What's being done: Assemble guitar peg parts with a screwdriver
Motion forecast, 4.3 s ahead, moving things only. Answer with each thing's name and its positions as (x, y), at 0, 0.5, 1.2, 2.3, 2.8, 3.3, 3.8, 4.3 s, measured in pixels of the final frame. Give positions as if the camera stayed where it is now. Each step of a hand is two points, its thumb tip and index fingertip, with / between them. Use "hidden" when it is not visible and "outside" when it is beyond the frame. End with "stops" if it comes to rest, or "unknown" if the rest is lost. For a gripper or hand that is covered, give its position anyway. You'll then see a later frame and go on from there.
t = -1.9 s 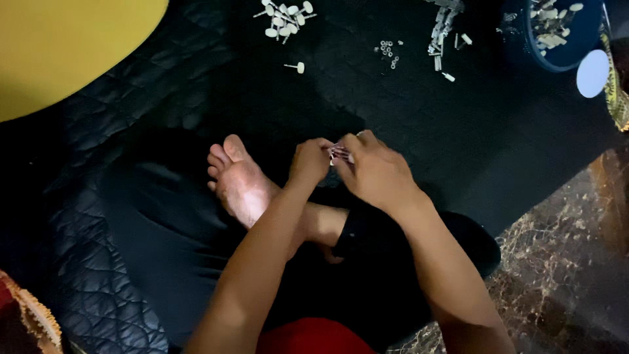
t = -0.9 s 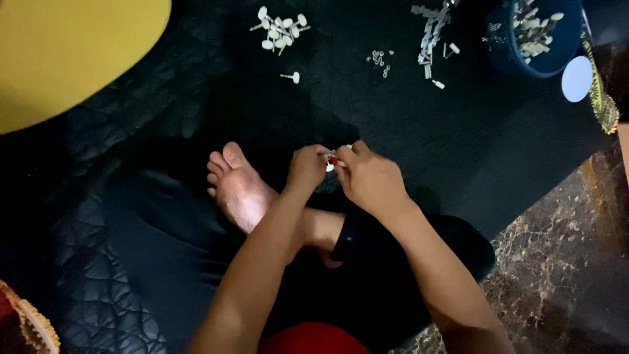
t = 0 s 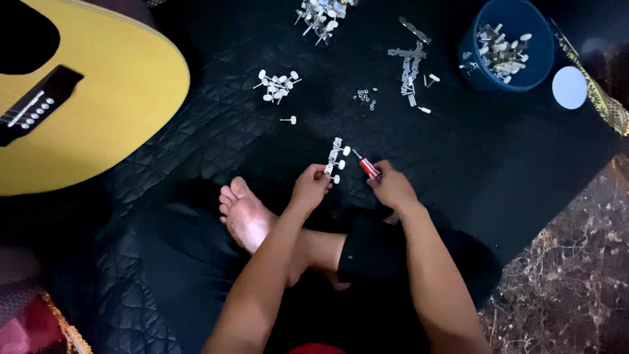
three-peg guitar tuner assembly: (335, 160) (324, 151) (325, 151) (327, 158) (326, 161) (312, 146) (317, 144) (314, 139)
flag-patterned screwdriver: (369, 167) (342, 184) (342, 182) (332, 187) (334, 186) (351, 168) (350, 168) (333, 181)
left hand: (328, 178)/(329, 172) (321, 173)/(321, 163) (321, 171)/(320, 161) (313, 170)/(319, 162) (312, 172)/(318, 164) (305, 166)/(304, 156) (311, 166)/(309, 154) (310, 162)/(307, 149)
right hand: (371, 180)/(375, 168) (346, 196)/(344, 179) (344, 193)/(343, 178) (329, 193)/(331, 182) (328, 190)/(331, 181) (346, 176)/(349, 165) (346, 176)/(350, 163) (331, 190)/(329, 174)

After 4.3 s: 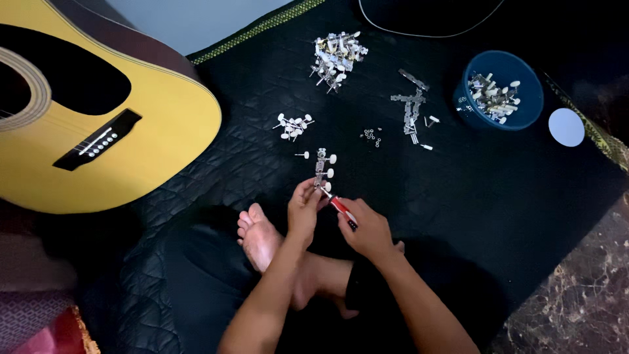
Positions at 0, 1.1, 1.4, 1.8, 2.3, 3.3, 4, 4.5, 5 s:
three-peg guitar tuner assembly: (323, 170) (330, 178) (332, 177) (331, 180) (334, 183) (323, 81) (326, 63) stops
left hand: (320, 190)/(318, 179) (318, 194)/(321, 182) (318, 193)/(322, 183) (318, 196)/(321, 185) (321, 194)/(326, 184) (311, 78)/(318, 75) (324, 50)/(322, 37) (369, 172)/(373, 161) (400, 144)/(402, 136)
right hand: (338, 215)/(336, 200) (339, 212)/(338, 202) (343, 209)/(338, 204) (335, 215)/(338, 208) (336, 207)/(335, 210) (342, 200)/(345, 211) (339, 195)/(342, 206) (338, 201)/(343, 215) (346, 199)/(345, 206)

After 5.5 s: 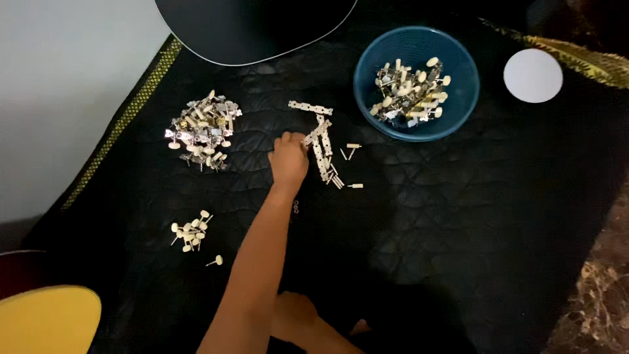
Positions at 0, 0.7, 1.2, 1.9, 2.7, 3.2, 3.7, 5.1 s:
flag-patterned screwdriver: (269, 293) (270, 266) (278, 275) (290, 289) stops
metal tuner base plate: (316, 133) (210, 280) (158, 299) (157, 314) outside outside outside outside
left hand: (302, 147)/(304, 140) (219, 292)/(222, 275) (162, 313)/(174, 304) (143, 328)/(169, 313) outside outside outside outside
right hand: (262, 319)/(273, 325) (264, 283)/(275, 274) (202, 307)/(207, 288) (202, 256)/(197, 245) outside outside outside outside

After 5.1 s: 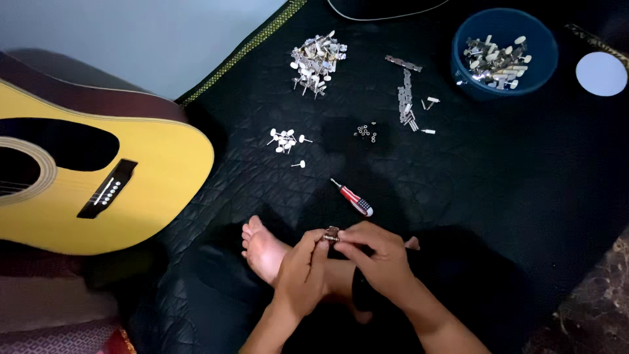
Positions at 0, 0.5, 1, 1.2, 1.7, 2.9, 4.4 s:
metal tuner base plate: (331, 234) (323, 233) (292, 195) (297, 198) (294, 201) (356, 243) (275, 187)
white-button tuning peg: (334, 239) (327, 237) (319, 184) (303, 159) (295, 155) stops
white-button tuning peg: (300, 164) (300, 164) (300, 164) (300, 164) (311, 170) (354, 243) (300, 193)
left hand: (323, 242)/(333, 233) (318, 241)/(330, 233) (292, 203)/(300, 201) (297, 206)/(305, 203) (290, 208)/(300, 203) (345, 250)/(357, 245) (274, 195)/(285, 191)
right hand: (338, 246)/(336, 234) (329, 248)/(326, 240) (319, 186)/(320, 182) (300, 163)/(305, 156) (309, 174)/(308, 172) (363, 248)/(362, 241) (297, 184)/(299, 185)

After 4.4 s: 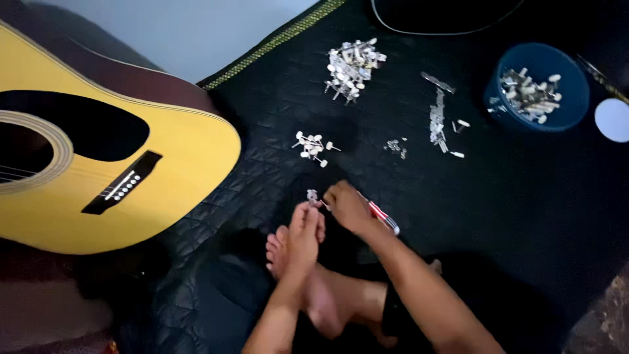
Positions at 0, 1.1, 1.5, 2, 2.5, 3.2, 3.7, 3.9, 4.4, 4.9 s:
metal tuner base plate: (313, 199) (332, 205) (336, 214) (340, 214) (336, 199) (332, 197) (336, 198) (337, 200) (355, 220) (359, 222)
white-button tuning peg: hidden (345, 207) (343, 215) (343, 217) (343, 204) (341, 199) (344, 203) (344, 205) (359, 231) (361, 234)
white-sleeved string post: (457, 153) (457, 153) (457, 153) (457, 153) (457, 153) (461, 158) (439, 156) (405, 186) (359, 218) (361, 218)
left hand: (312, 208)/(321, 205) (324, 212)/(333, 209) (328, 216)/(338, 212) (336, 216)/(340, 210) (332, 210)/(339, 208) (331, 210)/(337, 201) (332, 208)/(340, 203) (332, 206)/(341, 205) (346, 222)/(355, 231) (351, 224)/(359, 230)
right hand: (326, 195)/(326, 196) (347, 210)/(349, 198) (345, 218)/(346, 211) (346, 222)/(347, 219) (391, 178)/(391, 170) (460, 165)/(458, 157) (437, 160)/(436, 153) (410, 191)/(405, 176) (360, 227)/(357, 218) (363, 225)/(361, 218)

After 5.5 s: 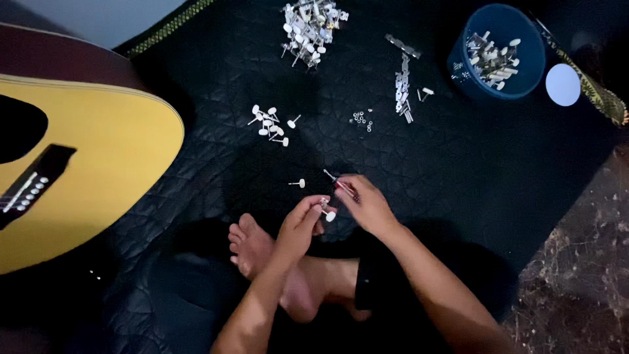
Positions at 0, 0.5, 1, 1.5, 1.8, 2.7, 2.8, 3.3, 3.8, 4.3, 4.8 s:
flag-patterned screwdriver: (345, 188) (387, 172) (395, 174) (404, 176) stops
metal tuner base plate: (323, 205) (342, 203) (335, 190) (338, 195) (336, 196) (334, 196) (335, 196) (335, 195) (335, 193) (336, 197) (338, 212)
white-button tuning peg: (328, 214) (345, 212) (339, 199) (340, 203) (339, 204) (340, 201) (339, 202) (339, 202) (339, 202) (342, 206) (345, 220)
small metal gear: hidden (370, 129) (371, 125) (347, 190) (342, 194) (337, 193) (338, 192) (338, 192) (337, 192) (337, 195) (341, 211)
left hand: (319, 208)/(329, 200) (340, 205)/(344, 202) (334, 192)/(338, 190) (336, 195)/(341, 191) (334, 196)/(340, 192) (335, 195)/(340, 191) (334, 194)/(339, 190) (333, 196)/(340, 191) (331, 197)/(338, 190) (334, 200)/(339, 192) (335, 217)/(341, 204)
right hand: (336, 195)/(337, 184) (386, 180)/(390, 170) (372, 132)/(371, 130) (352, 192)/(347, 186) (343, 193)/(339, 190) (337, 195)/(338, 192) (338, 194)/(340, 192) (395, 184)/(400, 170) (359, 141)/(360, 137) (378, 166)/(373, 163) (353, 215)/(354, 208)

